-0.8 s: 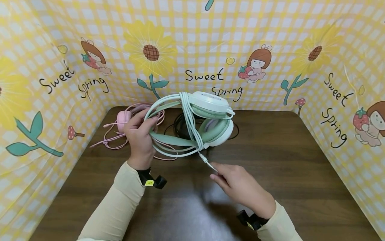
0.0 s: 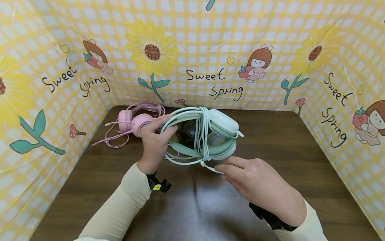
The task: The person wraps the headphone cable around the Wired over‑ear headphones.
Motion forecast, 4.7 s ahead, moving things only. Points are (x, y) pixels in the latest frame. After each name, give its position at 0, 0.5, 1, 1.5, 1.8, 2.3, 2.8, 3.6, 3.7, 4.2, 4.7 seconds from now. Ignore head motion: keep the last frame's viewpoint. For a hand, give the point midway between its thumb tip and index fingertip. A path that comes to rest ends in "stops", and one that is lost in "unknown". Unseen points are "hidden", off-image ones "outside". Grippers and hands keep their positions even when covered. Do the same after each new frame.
mint green wired headphones: (203, 136) (206, 152) (208, 170) (211, 177) (211, 177) (212, 182) (212, 182) (211, 173) (210, 173) (211, 172) (222, 168)
left hand: (169, 121) (182, 133) (192, 145) (195, 152) (194, 154) (193, 157) (196, 158) (194, 147) (195, 147) (199, 146) (195, 136)
right hand: (213, 171) (215, 176) (221, 178) (221, 172) (220, 169) (220, 170) (218, 164) (218, 162) (217, 165) (219, 161) (231, 154)

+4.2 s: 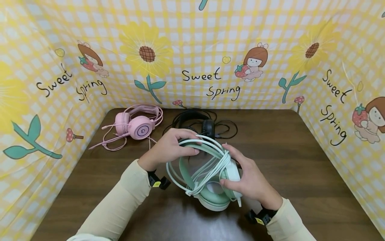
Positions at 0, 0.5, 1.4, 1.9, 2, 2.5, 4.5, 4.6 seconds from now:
mint green wired headphones: (206, 173) (219, 169) (248, 155) (260, 145) (262, 143) (269, 134) hidden (280, 127)
left hand: (194, 148) (191, 137) (181, 137) (179, 137) (178, 136) (176, 134) (169, 122) (170, 121)
right hand: (215, 162) (227, 155) (257, 143) (269, 136) (271, 135) (279, 127) unknown

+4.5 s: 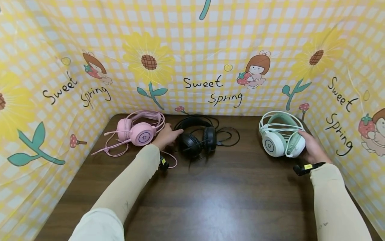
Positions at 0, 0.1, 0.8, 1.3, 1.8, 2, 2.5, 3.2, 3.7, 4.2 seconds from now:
black wired headphones: (196, 136) (196, 136) (198, 136) (197, 137) (192, 142) (191, 145) (188, 158) (181, 146) (186, 133) (191, 134)
left hand: (171, 128) (172, 127) (184, 119) (183, 118) (181, 115) (183, 113) (186, 113) (174, 114) (165, 114) (174, 109)

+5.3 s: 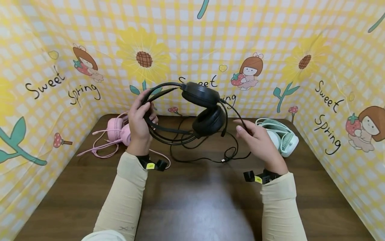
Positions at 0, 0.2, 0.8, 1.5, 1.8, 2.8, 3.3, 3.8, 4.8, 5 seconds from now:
black wired headphones: (188, 114) (187, 108) (190, 112) (210, 126) (215, 131) (210, 157) (201, 155) (202, 159) (182, 140) (178, 131)
left hand: (144, 95) (142, 95) (152, 98) (189, 115) (201, 123) (201, 137) (186, 133) (178, 130) (163, 119) (154, 113)
right hand: (227, 125) (223, 130) (214, 139) (217, 142) (212, 144) (219, 147) (228, 147) (238, 148) (247, 130) (256, 123)

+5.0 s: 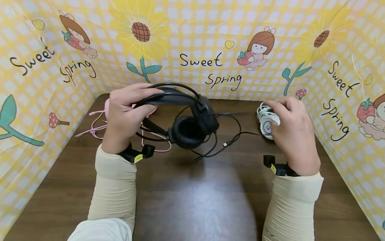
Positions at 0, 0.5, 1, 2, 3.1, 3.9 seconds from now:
black wired headphones: (179, 117) (160, 91) (164, 86) (180, 87) (203, 132) (202, 146)
left hand: (154, 98) (110, 82) (111, 83) (141, 83) (192, 118) (184, 129)
right hand: (264, 110) (277, 113) (231, 104) (210, 129) (218, 135) (229, 146)

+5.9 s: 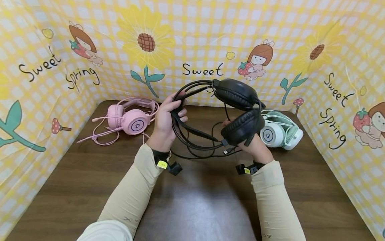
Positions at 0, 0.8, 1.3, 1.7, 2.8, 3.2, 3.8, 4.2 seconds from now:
black wired headphones: (219, 115) (200, 108) (191, 104) (187, 108) (190, 138) (196, 142) (200, 152) (206, 149)
left hand: (176, 97) (161, 95) (154, 92) (154, 95) (164, 117) (171, 122) (175, 125) (178, 121)

